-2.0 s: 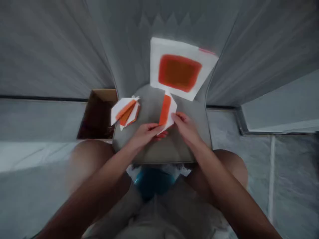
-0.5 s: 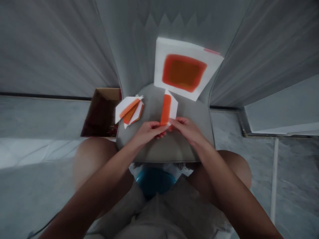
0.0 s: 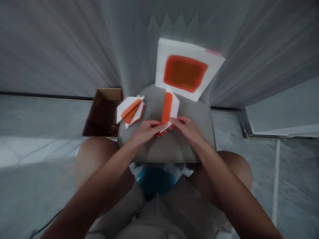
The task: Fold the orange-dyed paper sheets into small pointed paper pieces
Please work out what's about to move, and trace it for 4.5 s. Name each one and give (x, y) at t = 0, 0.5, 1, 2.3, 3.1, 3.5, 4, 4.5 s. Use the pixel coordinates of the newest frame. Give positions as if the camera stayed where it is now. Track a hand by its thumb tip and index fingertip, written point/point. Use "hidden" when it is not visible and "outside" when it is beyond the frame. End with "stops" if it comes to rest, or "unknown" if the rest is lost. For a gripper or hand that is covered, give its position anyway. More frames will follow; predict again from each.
folded pointed orange and white paper piece: (169, 110) (164, 115) (163, 115) (167, 127) (158, 131) (160, 132) (165, 128) (166, 126)
left hand: (168, 123)/(167, 128) (163, 116)/(162, 124) (165, 120)/(164, 121) (171, 121)/(170, 120) (170, 113)/(171, 115) (167, 109)/(167, 111) (166, 111)/(165, 115) (168, 117)/(167, 120)
right hand: (169, 117)/(170, 125) (165, 124)/(166, 130) (166, 123)/(169, 119) (172, 117)/(170, 116) (166, 123)/(165, 118) (166, 122)/(165, 117) (170, 119)/(167, 120) (173, 117)/(169, 118)

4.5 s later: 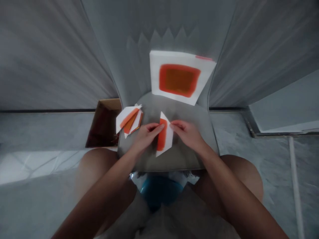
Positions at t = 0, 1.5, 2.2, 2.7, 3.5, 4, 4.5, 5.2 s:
folded pointed orange and white paper piece: (164, 134) (165, 125) (165, 119) (166, 115) (170, 113) (168, 115) (168, 114) (163, 129)
left hand: (165, 124)/(166, 127) (163, 126)/(163, 132) (166, 130)/(167, 133) (166, 133)/(167, 135) (169, 132)/(169, 136) (168, 130)/(169, 133) (168, 130)/(166, 135) (150, 132)/(148, 136)
right hand: (170, 124)/(167, 125) (173, 118)/(174, 119) (168, 125)/(168, 130) (168, 124)/(169, 128) (169, 124)/(168, 129) (167, 126)/(167, 130) (167, 125)/(166, 130) (171, 123)/(172, 126)

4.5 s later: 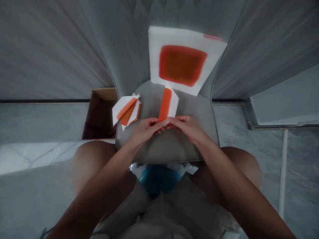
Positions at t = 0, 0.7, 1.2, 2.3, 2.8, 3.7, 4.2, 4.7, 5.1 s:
folded pointed orange and white paper piece: (168, 104) (163, 121) (154, 136) (155, 166) (160, 162) (158, 154) (157, 164) (158, 174) (165, 173)
left hand: (168, 122)/(166, 126) (149, 124)/(147, 128) (143, 141)/(147, 139) (126, 161)/(135, 152) (138, 155)/(145, 152) (139, 148)/(145, 151) (142, 164)/(146, 167) (147, 176)/(150, 173) (156, 180)/(158, 171)
right hand: (167, 116)/(166, 121) (172, 114)/(172, 117) (164, 138)/(166, 141) (173, 171)/(171, 169) (179, 161)/(174, 157) (175, 153)/(173, 161) (165, 171)/(166, 171) (166, 185)/(167, 179) (175, 180)/(175, 176)

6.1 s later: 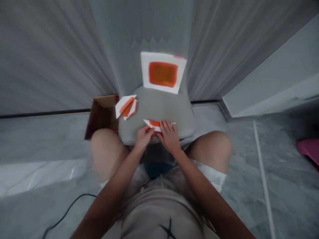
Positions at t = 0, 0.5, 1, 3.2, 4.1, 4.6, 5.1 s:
folded pointed orange and white paper piece: (158, 125) (158, 127) (158, 129) (132, 106) (134, 106) (130, 106) (130, 106)
left hand: (155, 127)/(155, 126) (159, 131)/(160, 122) (152, 133)/(148, 121) (128, 108)/(127, 100) (131, 110)/(135, 103) (121, 108)/(123, 100) (131, 129)/(135, 125)
right hand: (157, 133)/(159, 122) (155, 136)/(159, 124) (161, 136)/(169, 124) unknown

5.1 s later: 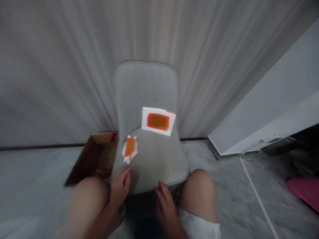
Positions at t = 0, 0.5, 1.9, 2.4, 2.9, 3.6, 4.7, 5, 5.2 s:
white paper sheet with orange-dyed square: (158, 121) (158, 121) (161, 114) (150, 142) (157, 167) (155, 163) (162, 164) (161, 161) (161, 161)
left hand: (129, 173)/(134, 169) (130, 173)/(133, 171) (131, 175)/(133, 172) (130, 175)/(133, 172) (136, 174)/(132, 162) (142, 189)/(147, 175) (148, 169)/(141, 157) (151, 167)/(145, 155) (153, 169)/(155, 159)
right hand: (162, 200)/(154, 187) (163, 134)/(161, 130) (163, 104)/(164, 106) (167, 151)/(162, 149) (173, 172)/(167, 172) (171, 190)/(163, 174) (173, 162)/(173, 164) (172, 158)/(173, 161) (171, 158)/(172, 159)

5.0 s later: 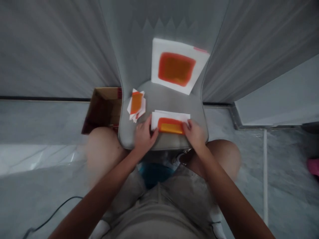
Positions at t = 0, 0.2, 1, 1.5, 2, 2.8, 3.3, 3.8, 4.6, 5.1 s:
white paper sheet with orange-dyed square: (170, 123) (171, 123) (173, 119) stops
left hand: (158, 128)/(152, 115) (160, 131)/(163, 121) (164, 129)/(165, 118) (163, 129)/(164, 119) (157, 124)/(159, 118) (161, 125)/(162, 115) (162, 125)/(162, 115) (162, 125)/(162, 116) (162, 125)/(159, 114) (162, 125)/(161, 116)
right hand: (185, 122)/(185, 125) (184, 121)/(184, 123) (178, 124)/(180, 117) (177, 121)/(179, 115) (177, 121)/(179, 115) (192, 118)/(192, 119) (188, 121)/(189, 128) (181, 122)/(184, 113) (177, 124)/(177, 118) (177, 124)/(177, 118)

